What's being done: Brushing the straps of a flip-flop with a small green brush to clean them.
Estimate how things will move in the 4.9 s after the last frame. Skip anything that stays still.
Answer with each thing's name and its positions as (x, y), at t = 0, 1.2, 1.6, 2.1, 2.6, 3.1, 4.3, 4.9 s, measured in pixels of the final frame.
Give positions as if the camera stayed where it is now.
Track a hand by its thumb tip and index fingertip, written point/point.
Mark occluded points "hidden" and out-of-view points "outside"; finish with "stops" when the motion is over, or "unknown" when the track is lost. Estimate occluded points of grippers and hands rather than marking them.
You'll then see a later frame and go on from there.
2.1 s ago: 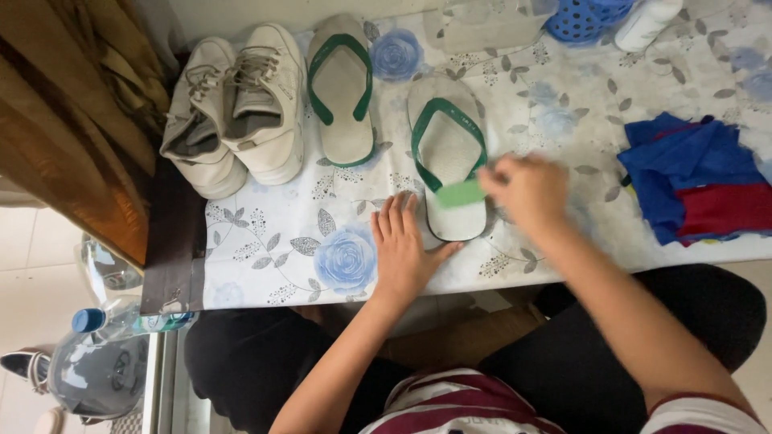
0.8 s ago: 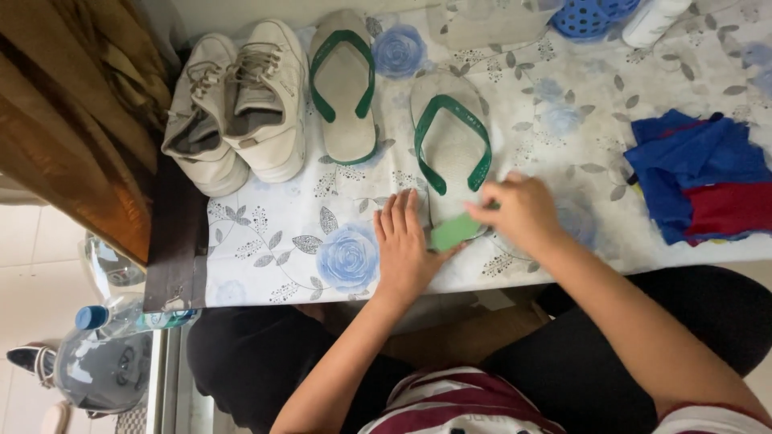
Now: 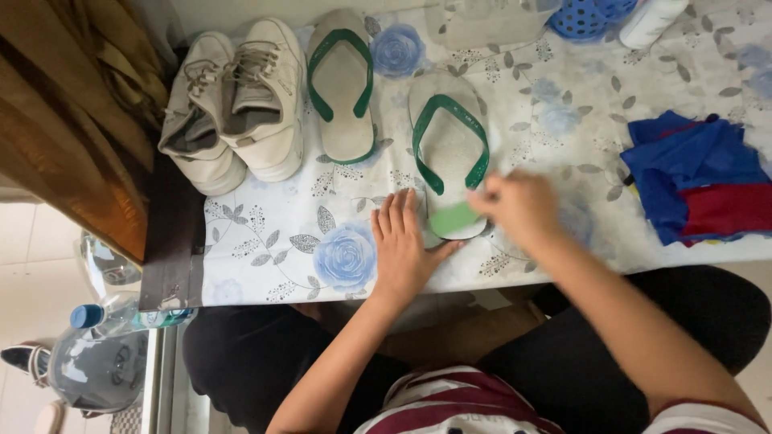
small green scrub brush: (461, 216) (491, 191) (496, 184) (467, 216) (470, 228) (507, 198) (483, 186) (489, 164)
left hand: (464, 248)/(412, 189) (463, 243)/(412, 186) (463, 243)/(411, 187) (459, 244)/(409, 187) (453, 247)/(409, 189) (459, 244)/(410, 187) (453, 242)/(423, 205) (452, 240)/(421, 206)
right hand: (464, 197)/(492, 199) (496, 169)/(519, 173) (500, 163)/(529, 168) (473, 191)/(497, 193) (472, 202)/(496, 201) (510, 175)/(538, 172) (483, 166)/(510, 168) (490, 144)/(526, 148)

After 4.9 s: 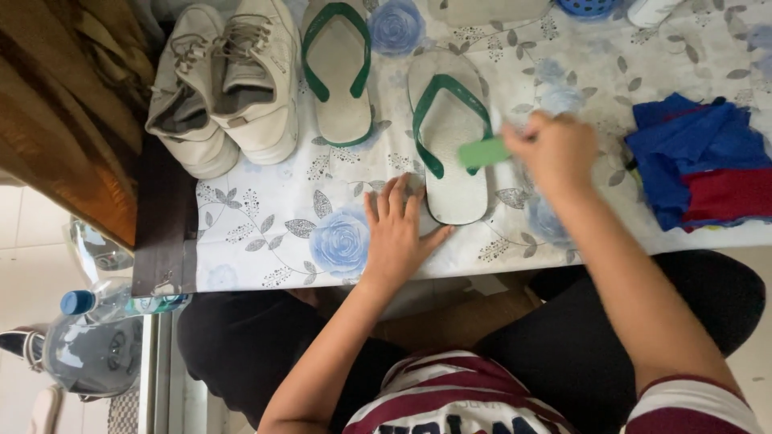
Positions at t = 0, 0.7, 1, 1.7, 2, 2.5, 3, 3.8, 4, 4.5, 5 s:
small green scrub brush: (491, 151) (486, 149) (451, 185) (481, 144) (501, 140) (493, 139) (482, 153) (469, 168) (463, 180) (456, 215) (480, 202)
right hand: (493, 131)/(530, 136) (489, 128)/(525, 138) (454, 165)/(489, 169) (491, 131)/(525, 146) (507, 125)/(544, 143) (501, 128)/(535, 144) (490, 139)/(522, 151) (477, 157)/(515, 165) (469, 166)/(502, 184) (461, 201)/(497, 209) (485, 191)/(515, 194)

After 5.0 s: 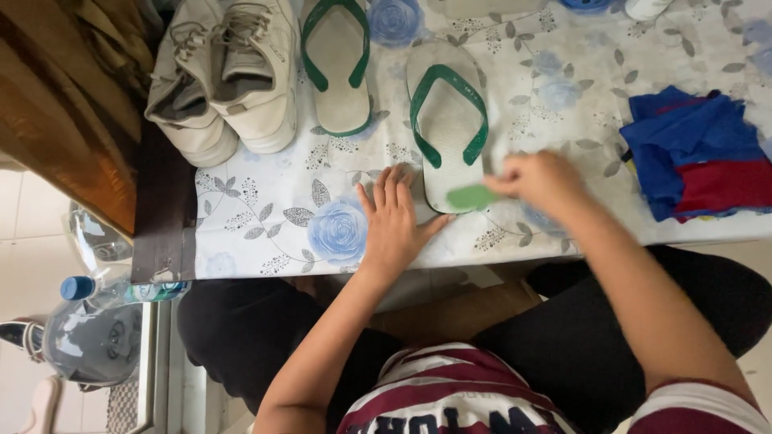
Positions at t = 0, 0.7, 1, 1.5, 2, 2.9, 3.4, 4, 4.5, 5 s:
small green scrub brush: (480, 195) (527, 128) (519, 117) (540, 79) outside outside outside outside (501, 149) (492, 157)
white flip-flop with green straps: (449, 125) (449, 125) (453, 125) (442, 123) (462, 147) (461, 153) (460, 142) stops
left hand: (453, 218)/(412, 176) (470, 212)/(415, 177) (499, 202)/(429, 177) (440, 207)/(395, 156) (434, 228)/(402, 162) (446, 235)/(400, 173) (476, 203)/(412, 140) (446, 162)/(420, 99) (453, 156)/(438, 156) (442, 163)/(436, 161)
right hand: (485, 184)/(516, 187) (539, 117)/(567, 140) (535, 106)/(551, 131) (535, 106)/(549, 96) outside outside outside (554, 5)/outside (511, 170)/(506, 150) (510, 188)/(502, 164)

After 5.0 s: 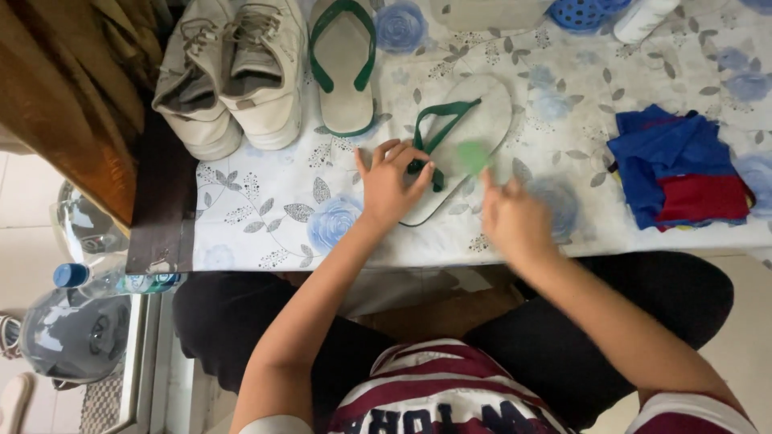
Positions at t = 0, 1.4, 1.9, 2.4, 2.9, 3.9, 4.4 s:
small green scrub brush: (478, 163) (451, 199) (456, 174) (483, 135) (456, 162) (448, 168) (452, 150)
left hand: (432, 165)/(426, 163) (425, 165)/(419, 171) (429, 165)/(415, 174) (425, 161)/(416, 172) (424, 162)/(417, 172) (424, 166)/(420, 160) (424, 166)/(421, 161)
right hand: (494, 192)/(487, 170) (463, 244)/(461, 201) (467, 210)/(460, 180) (491, 161)/(491, 144) (465, 188)/(458, 168) (458, 211)/(455, 172) (456, 198)/(461, 155)

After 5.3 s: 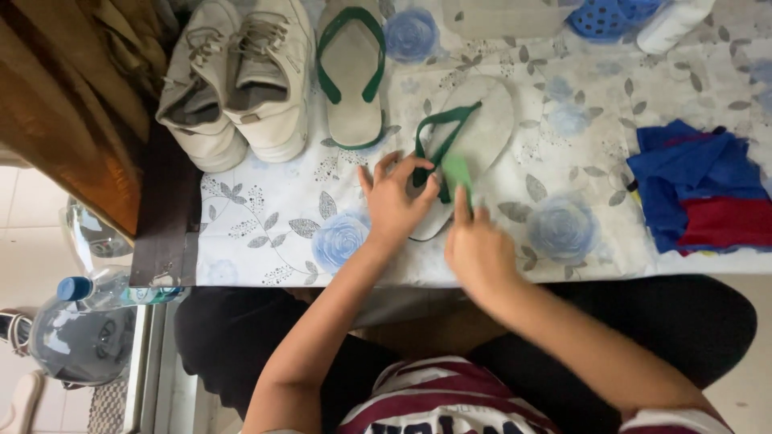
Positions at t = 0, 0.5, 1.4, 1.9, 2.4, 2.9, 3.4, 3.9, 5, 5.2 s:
small green scrub brush: (458, 178) (461, 199) (512, 148) (480, 176) (468, 192) (514, 156) (485, 181) (466, 201) (465, 202) (494, 161)
left hand: (434, 178)/(431, 172) (434, 176)/(430, 171) (432, 176)/(432, 168) (426, 186)/(432, 172) (442, 183)/(429, 178) (434, 186)/(429, 184) (432, 189)/(428, 162) (429, 191)/(424, 165) (429, 190)/(420, 159) (431, 185)/(422, 144)
right hand: (459, 226)/(463, 186) (469, 248)/(467, 208) (531, 159)/(531, 146) (498, 152)/(505, 162) (493, 167)/(497, 179) (540, 135)/(548, 153) (506, 159)/(510, 167) (493, 174)/(497, 192) (488, 176)/(496, 189) (520, 137)/(525, 155)

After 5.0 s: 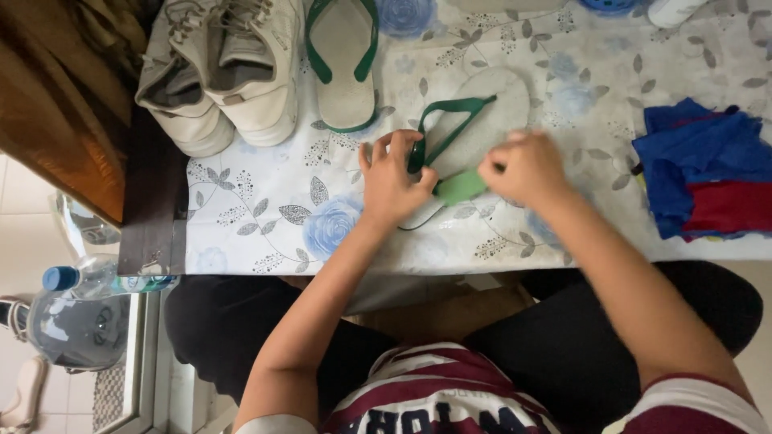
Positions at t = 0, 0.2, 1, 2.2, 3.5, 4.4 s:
small green scrub brush: (466, 184) (497, 140) (497, 147) (465, 181) (496, 156) (498, 139)
left hand: (427, 173)/(418, 141) (429, 168)/(419, 125) (430, 169)/(426, 124) stops
right hand: (490, 156)/(498, 169) (524, 113)/(529, 133) (517, 118)/(525, 142) (484, 156)/(488, 166) (517, 132)/(523, 142) (526, 118)/(530, 131)

